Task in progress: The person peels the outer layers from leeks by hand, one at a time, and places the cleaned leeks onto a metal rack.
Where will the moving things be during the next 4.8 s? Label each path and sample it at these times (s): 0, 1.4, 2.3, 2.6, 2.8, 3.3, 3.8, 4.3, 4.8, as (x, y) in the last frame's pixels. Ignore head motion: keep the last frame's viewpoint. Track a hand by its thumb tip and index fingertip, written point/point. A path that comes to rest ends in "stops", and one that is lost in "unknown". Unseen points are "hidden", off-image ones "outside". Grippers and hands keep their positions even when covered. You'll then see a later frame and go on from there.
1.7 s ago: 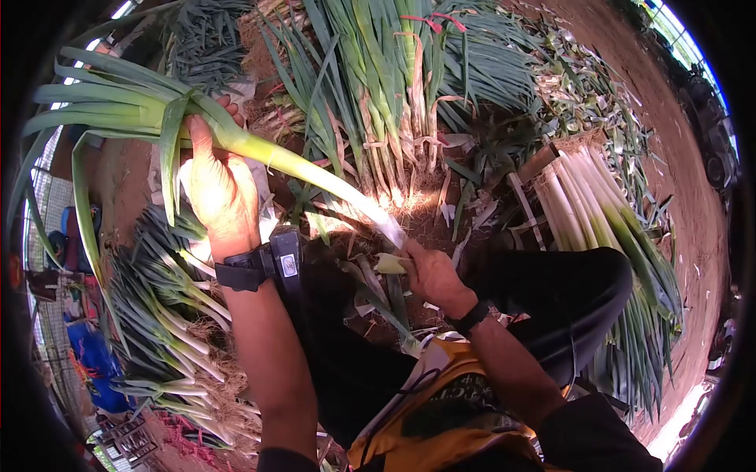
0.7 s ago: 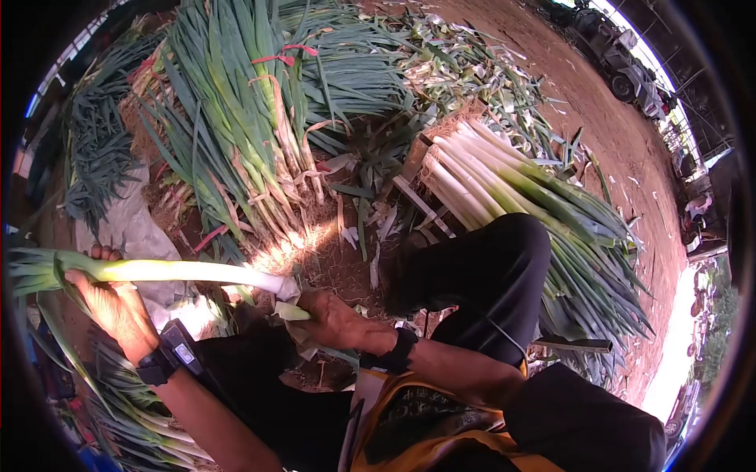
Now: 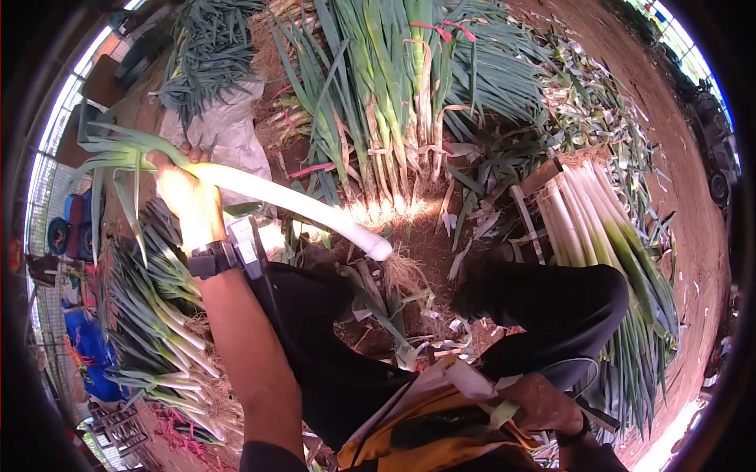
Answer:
long leek with white stalk: (213, 175) (180, 183) (414, 117) (543, 132) (715, 176) hidden (625, 284) (621, 291) (619, 286)
left hand: (150, 150)/(174, 147) (135, 184)/(158, 170) (372, 135)/(397, 128) (481, 205)/(498, 198) (490, 220)/(500, 213) (483, 193)/(489, 193) (483, 198)/(483, 201) (491, 199)/(489, 206) (535, 231)/(532, 231)
right hand: (498, 418)/(489, 402) (446, 296)/(449, 295) (452, 113)/(424, 112) (619, 139)/(595, 119) unknown

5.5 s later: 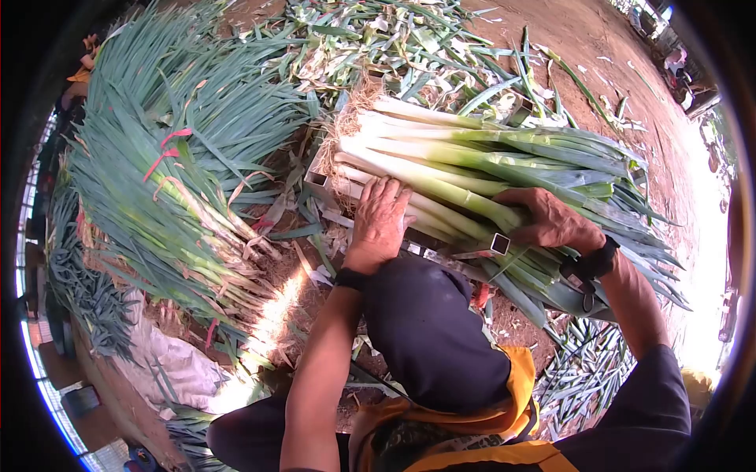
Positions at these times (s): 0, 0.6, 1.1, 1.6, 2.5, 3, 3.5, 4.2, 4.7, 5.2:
long leek with white stalk: (490, 210) (485, 220) (466, 218) (469, 215) (501, 226) (487, 236) (460, 244) (460, 244) (460, 244) hidden
left hand: (412, 216)/(409, 189) (409, 227)/(402, 195) (395, 229)/(392, 212) (391, 198)/(372, 169) (394, 204)/(374, 177) (388, 211)/(368, 174) (384, 216)/(368, 176) (236, 333)/(226, 317) (221, 347)/(207, 324) (201, 352)/(183, 338)
right hand: (516, 239)/(499, 202) (512, 249)/(485, 208) (507, 254)/(470, 207) (508, 253)/(468, 207) (511, 263)/(504, 216) (524, 263)/(515, 235) (499, 301)/(491, 293) (381, 427)/(353, 411) outside/(534, 463) outside/(134, 451)

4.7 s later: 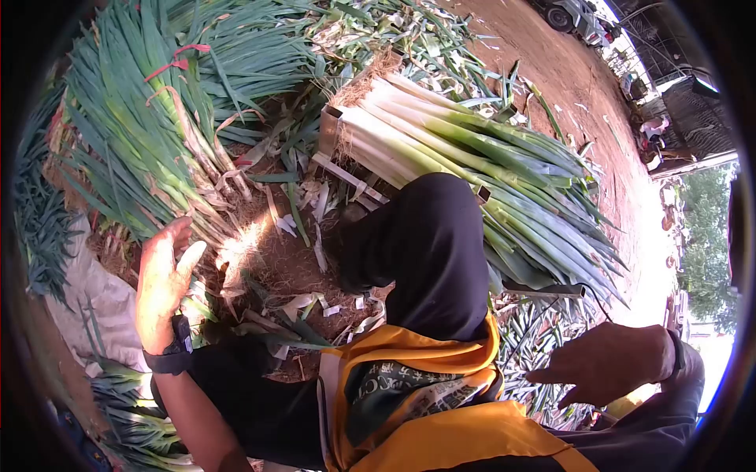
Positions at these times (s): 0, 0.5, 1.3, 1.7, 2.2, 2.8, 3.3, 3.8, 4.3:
leek with broad green leaves: (198, 106) (198, 106) (201, 98) (190, 101) (148, 144) (72, 247) (68, 278) (33, 309) (66, 258)
left hand: (198, 247)/(186, 221) (172, 250)/(153, 232) (155, 281)/(140, 261) (159, 287)/(141, 265) (152, 270)/(134, 259) (109, 254)/(125, 247) (81, 284)/(100, 267) (61, 301)/(71, 279) (77, 285)/(93, 254)
right hand: (564, 404)/(541, 370) (77, 342)/(90, 256) (230, 160)/(230, 154) (216, 172)/(225, 162) (193, 217)/(201, 206) (227, 335)/(213, 311) (271, 322)/(266, 300) (267, 276)/(273, 259) (199, 325)/(191, 302)

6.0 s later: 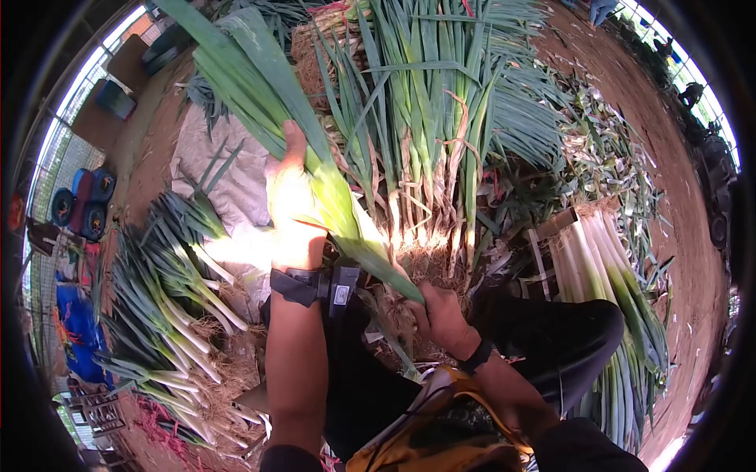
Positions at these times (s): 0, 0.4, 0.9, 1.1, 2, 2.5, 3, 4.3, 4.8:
leek with broad green leaves: (295, 147) (262, 137) (339, 127) (347, 129) (347, 114) (370, 110) (372, 127) (316, 131) (270, 117)
left hand: (285, 136)/(308, 135) (263, 132)/(282, 138) (358, 135)/(368, 133) (362, 137)/(364, 132) (373, 151)/(373, 144) (370, 147)/(382, 149) (365, 146)/(394, 150) (298, 131)/(316, 128) (248, 130)/(278, 124)
right hand: (410, 306)/(415, 294) (532, 223)/(523, 218) (403, 229)/(415, 197) (401, 224)/(405, 206) (428, 224)/(435, 207) (423, 235)/(430, 226) (415, 226)/(427, 221) (409, 332)/(408, 311) (546, 199)/(557, 189)

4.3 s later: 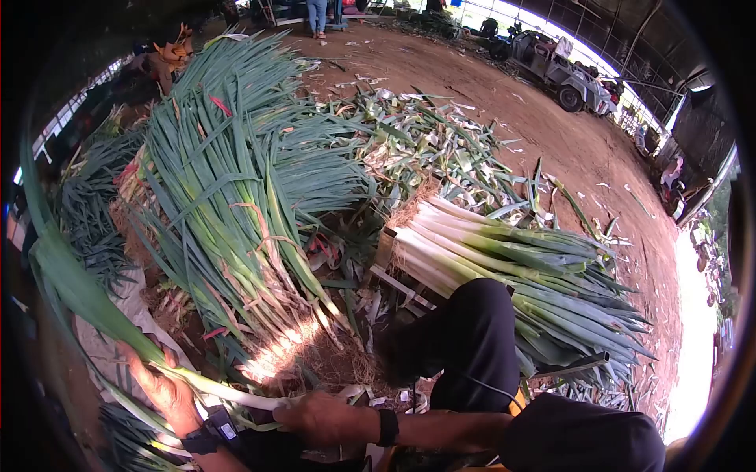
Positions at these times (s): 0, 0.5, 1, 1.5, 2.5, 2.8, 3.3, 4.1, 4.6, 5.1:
leek with broad green leaves: (132, 336) (102, 346) (133, 343) (116, 356) (131, 320) (156, 337) (426, 187) (517, 252) (504, 258) (494, 254)
left hand: (121, 346)/(132, 333) (97, 362)/(110, 346) (111, 346)/(123, 333) (92, 362)/(105, 346) (132, 345)/(138, 316) (164, 356)/(178, 317) (315, 349)/(330, 333) (325, 351)/(333, 346) (326, 345)/(332, 343) (303, 331)/(313, 330)
right hand: (306, 429)/(293, 415) (331, 256)/(339, 238) (290, 400)/(274, 371) (279, 430)/(278, 425) (235, 367)/(229, 371) (244, 313)/(234, 324) (488, 153)/(464, 146) (512, 260)/(505, 255) (483, 263)/(479, 259) (479, 264)/(471, 250)

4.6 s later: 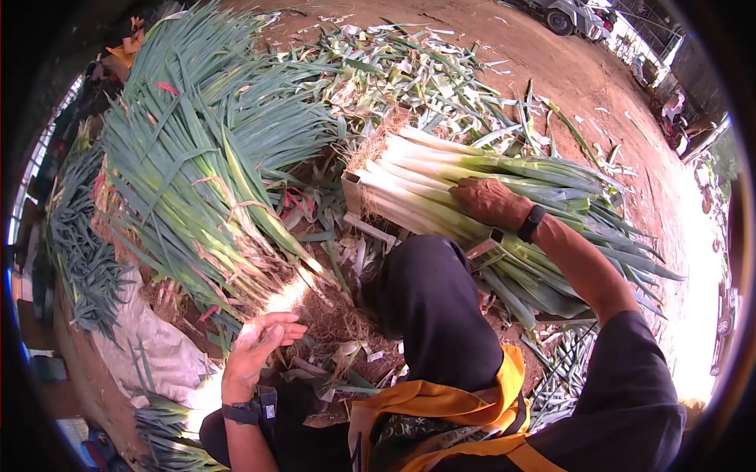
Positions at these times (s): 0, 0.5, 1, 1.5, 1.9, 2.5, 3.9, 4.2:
leek with thick pale green stalk: (254, 201) (254, 201) (254, 201) (267, 203) (252, 212) (147, 297) (150, 338) (122, 367)
left hand: (281, 326)/(293, 319) (252, 315)/(270, 308) (189, 313)/(209, 304) (167, 316)/(190, 315) (171, 310)/(193, 309) (139, 331)/(151, 304) (112, 355)/(122, 344) (88, 385)/(95, 370)
right hand: (464, 202)/(460, 198) (460, 203)/(450, 188) (201, 207)/(206, 185) (305, 264)/(312, 258) (274, 278)/(280, 274) (233, 370)/(229, 342) (264, 390)/(259, 385) (377, 342)/(379, 334)

